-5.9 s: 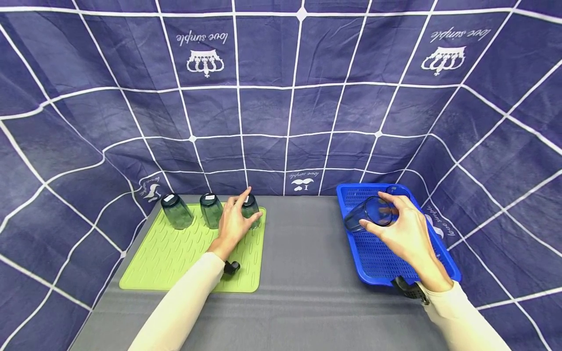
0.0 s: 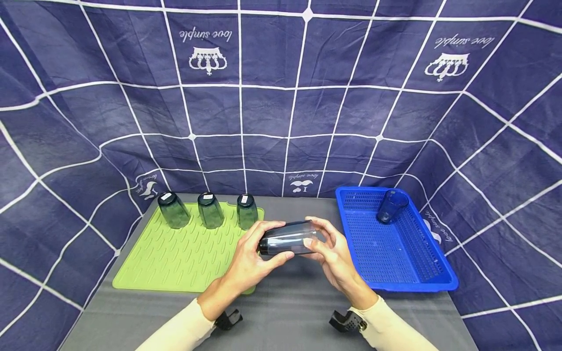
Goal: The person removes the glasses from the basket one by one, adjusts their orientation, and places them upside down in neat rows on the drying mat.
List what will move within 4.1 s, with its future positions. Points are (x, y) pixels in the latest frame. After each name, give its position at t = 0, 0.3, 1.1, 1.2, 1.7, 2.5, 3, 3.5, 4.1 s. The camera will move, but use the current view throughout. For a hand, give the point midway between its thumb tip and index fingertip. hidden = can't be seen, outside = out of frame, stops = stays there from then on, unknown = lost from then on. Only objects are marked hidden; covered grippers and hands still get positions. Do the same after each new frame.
smoky blue drinking glass: (288, 239) (287, 241) (284, 240) (284, 240) (279, 238) (270, 234) (260, 231) (251, 229) (241, 227)
left hand: (285, 242) (284, 244) (281, 245) (281, 244) (275, 242) (263, 238) (253, 234) (244, 231) (235, 227)
right hand: (304, 233) (302, 235) (302, 234) (304, 233) (307, 233) (324, 226) (339, 221) (354, 213) (369, 204)

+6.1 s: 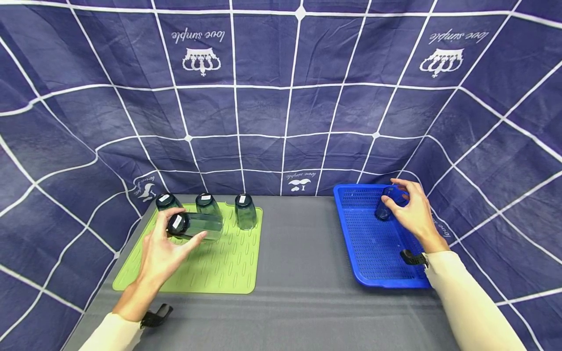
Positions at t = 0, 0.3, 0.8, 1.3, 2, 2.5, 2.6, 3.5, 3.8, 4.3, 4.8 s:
smoky blue drinking glass: (195, 226) (189, 227) (179, 230) (171, 233) (163, 237) stops
left hand: (185, 224) (182, 223) (172, 225) (164, 226) (156, 229) stops

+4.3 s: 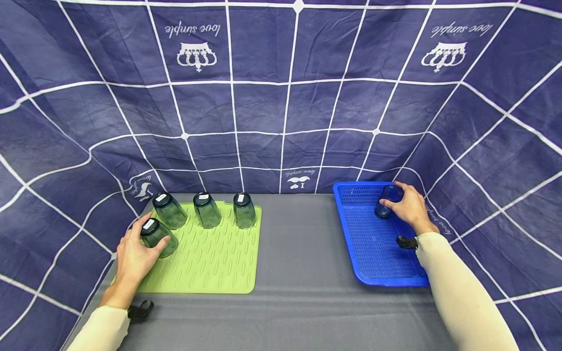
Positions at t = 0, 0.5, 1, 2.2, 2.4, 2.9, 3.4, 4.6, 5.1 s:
smoky blue drinking glass: (389, 201) (389, 202) (390, 203) (389, 203) (389, 201) (387, 197) (385, 196) (379, 197) (374, 200)
left hand: (150, 228) (149, 228) (150, 229) (150, 228) (150, 228) (150, 226) (150, 225) (156, 217) (169, 213)
right hand: (389, 192) (389, 193) (390, 196) (389, 193) (388, 192) (385, 190) (384, 189) (380, 190) (375, 192)

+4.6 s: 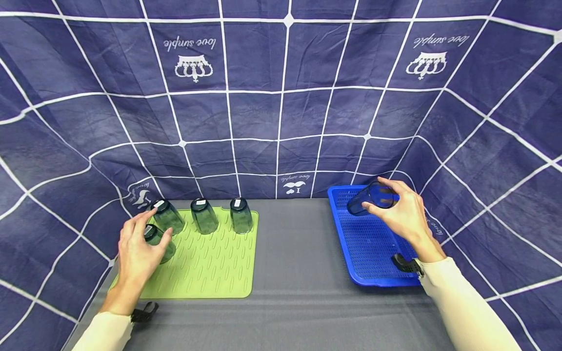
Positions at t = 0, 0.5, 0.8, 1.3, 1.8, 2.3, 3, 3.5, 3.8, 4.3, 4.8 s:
smoky blue drinking glass: (370, 198) (364, 201) (360, 203) (353, 208) (345, 209) (336, 210) (326, 214) (319, 215) (315, 216) (308, 219) (305, 219)
left hand: (154, 222) (166, 217) (174, 218) (191, 216) (207, 215) (224, 215) (244, 219) (256, 219) (261, 220) (269, 222) (275, 222)
right hand: (370, 191) (366, 194) (363, 197) (358, 201) (352, 203) (346, 204) (338, 209) (334, 210) (332, 211) (327, 213) (323, 213)

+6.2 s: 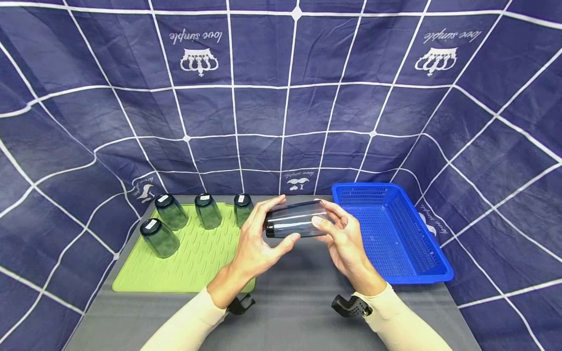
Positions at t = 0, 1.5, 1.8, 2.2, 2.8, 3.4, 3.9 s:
smoky blue drinking glass: (295, 219) (292, 222) (291, 223) (290, 224) (282, 224) (264, 224) (251, 226)
left hand: (288, 219) (286, 224) (286, 224) (286, 225) (275, 225) (256, 225) (243, 227)

